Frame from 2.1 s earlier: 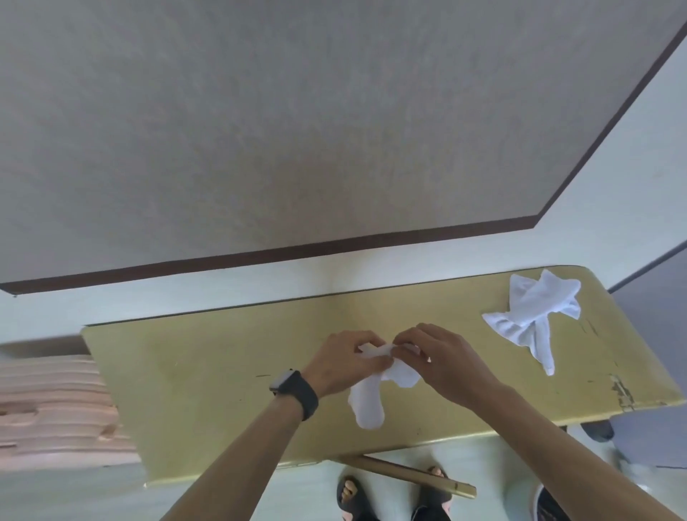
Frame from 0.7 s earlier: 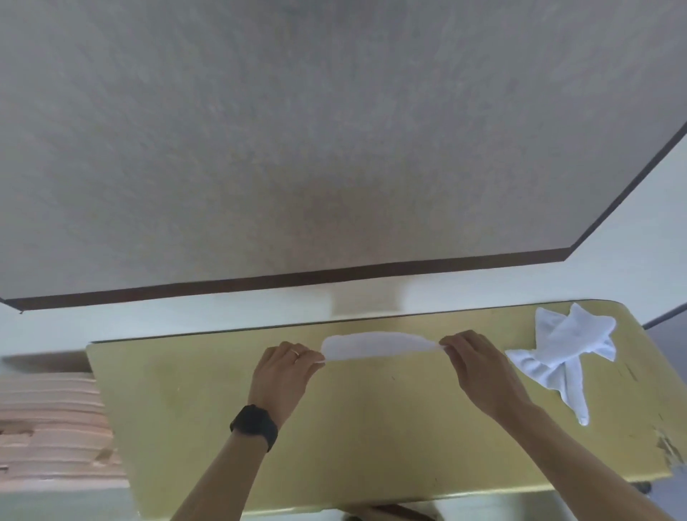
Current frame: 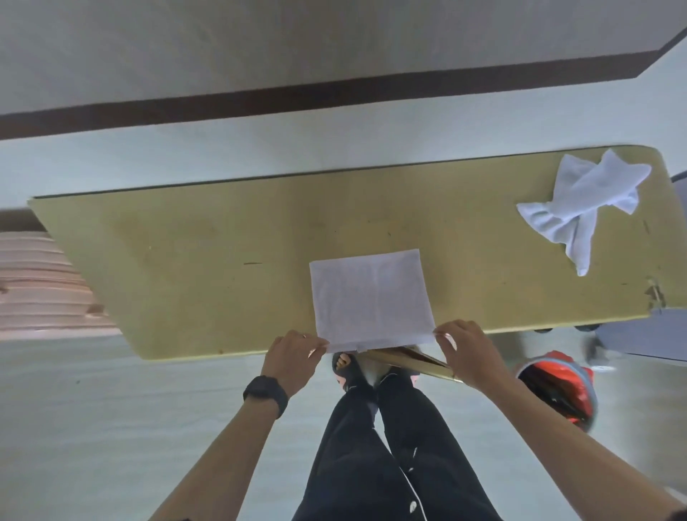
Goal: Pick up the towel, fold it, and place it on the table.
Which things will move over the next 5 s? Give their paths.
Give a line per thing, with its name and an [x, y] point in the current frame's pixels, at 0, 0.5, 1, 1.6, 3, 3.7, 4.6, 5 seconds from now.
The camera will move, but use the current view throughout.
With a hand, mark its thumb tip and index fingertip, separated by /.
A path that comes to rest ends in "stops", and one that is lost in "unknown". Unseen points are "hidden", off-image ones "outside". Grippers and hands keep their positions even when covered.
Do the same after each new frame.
small white towel: [371, 301] [368, 283] [367, 280] [367, 279] [362, 289] [360, 263] stops
left hand: [324, 345]/[327, 339] [310, 266]/[311, 261] [308, 260]/[312, 256] [319, 269]/[317, 255] [325, 344]/[340, 334] [338, 246]/[338, 254] [337, 246]/[325, 246] [354, 270]/[348, 240]
right hand: [440, 333]/[434, 334] [420, 254]/[417, 252] [417, 247]/[414, 245] [412, 257]/[421, 248] [396, 341]/[385, 326] [386, 241]/[381, 245] [392, 245]/[400, 244] [375, 270]/[386, 244]

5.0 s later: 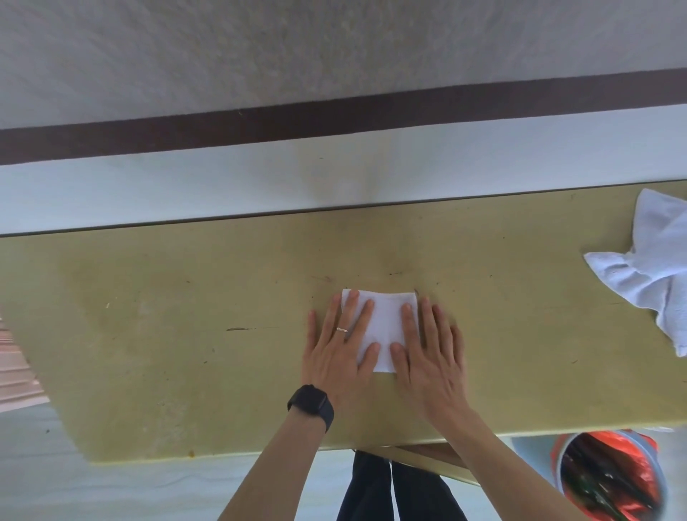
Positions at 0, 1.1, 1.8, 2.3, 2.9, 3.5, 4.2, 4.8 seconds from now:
small white towel: [381, 328] [386, 394] hidden hidden hidden hidden hidden hidden
left hand: [373, 342]/[364, 301] [367, 393]/[348, 378] unknown
right hand: [401, 343]/[414, 307] [415, 378]/[418, 380] unknown

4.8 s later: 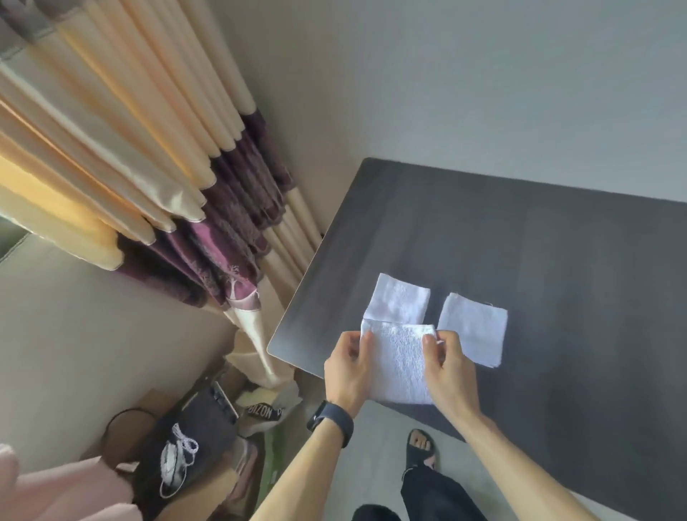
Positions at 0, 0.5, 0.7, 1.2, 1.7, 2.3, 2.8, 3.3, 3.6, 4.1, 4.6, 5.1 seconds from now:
small white towel: [398, 363] [396, 301] [395, 301] [395, 299] [399, 301] [399, 301] [399, 301] hidden hidden hidden hidden hidden
left hand: [368, 329]/[371, 343] [379, 272]/[380, 283] [380, 272]/[381, 282] [385, 295]/[385, 275] [390, 303]/[392, 280] [398, 299]/[406, 276] outside unknown
right hand: [429, 337]/[428, 346] [426, 290]/[425, 299] [425, 290]/[424, 299] [417, 305]/[428, 297] [412, 298]/[428, 286] [427, 311]/[441, 295] outside unknown

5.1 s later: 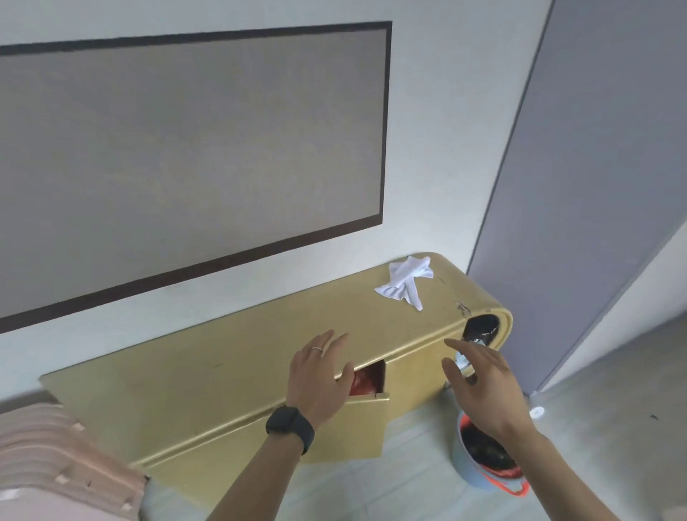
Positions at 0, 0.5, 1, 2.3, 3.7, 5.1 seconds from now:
small white towel: [409, 272] [409, 272] [413, 272] [335, 311] [326, 354] [325, 355]
left hand: [347, 361]/[347, 330] [357, 318]/[353, 304] [353, 322]/[342, 310] [315, 286]/[315, 289] [294, 384]/[294, 378] [281, 338]/[282, 340]
right hand: [445, 364]/[445, 345] [408, 305]/[410, 299] [391, 288]/[395, 281] [346, 275]/[344, 276] [364, 349]/[365, 353] [342, 312]/[345, 315]

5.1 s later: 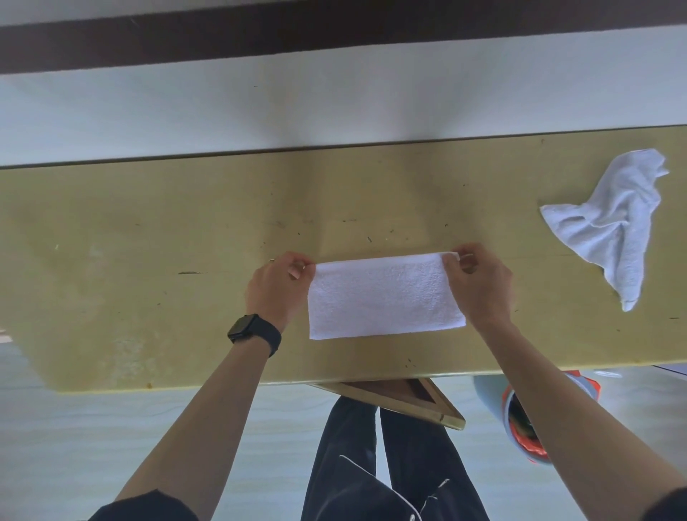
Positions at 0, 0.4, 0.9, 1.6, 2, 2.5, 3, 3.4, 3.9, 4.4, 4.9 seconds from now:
small white towel: [384, 295] [383, 296] [372, 261] [367, 297] [369, 309] [368, 279] [367, 274] [369, 273] [368, 284] [371, 335] [372, 337]
left hand: [309, 265]/[311, 266] [330, 287]/[326, 267] [341, 321]/[347, 305] [336, 372]/[350, 363] [356, 366]/[356, 362] [340, 253]/[341, 258] [335, 238]/[332, 250] [339, 248]/[321, 244] [350, 297]/[341, 257] [348, 332]/[322, 309] [341, 323]/[329, 326]
right hand: [454, 253]/[455, 255] [436, 290]/[449, 274] [386, 248]/[381, 224] [412, 373]/[393, 355] [402, 365]/[397, 361] [403, 246]/[400, 249] [401, 238]/[402, 245] [409, 243]/[420, 245] [387, 300]/[397, 264] [399, 334]/[423, 317] [402, 330]/[403, 327]

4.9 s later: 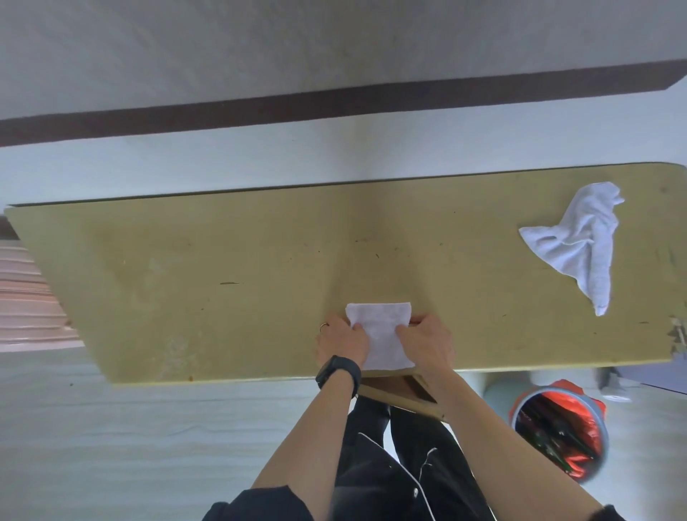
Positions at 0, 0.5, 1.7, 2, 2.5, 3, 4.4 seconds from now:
small white towel: [380, 335] [370, 305] hidden hidden hidden hidden outside
left hand: [354, 324]/[343, 328] [338, 302]/[332, 298] unknown
right hand: [405, 329]/[406, 325] [403, 307]/[403, 307] unknown

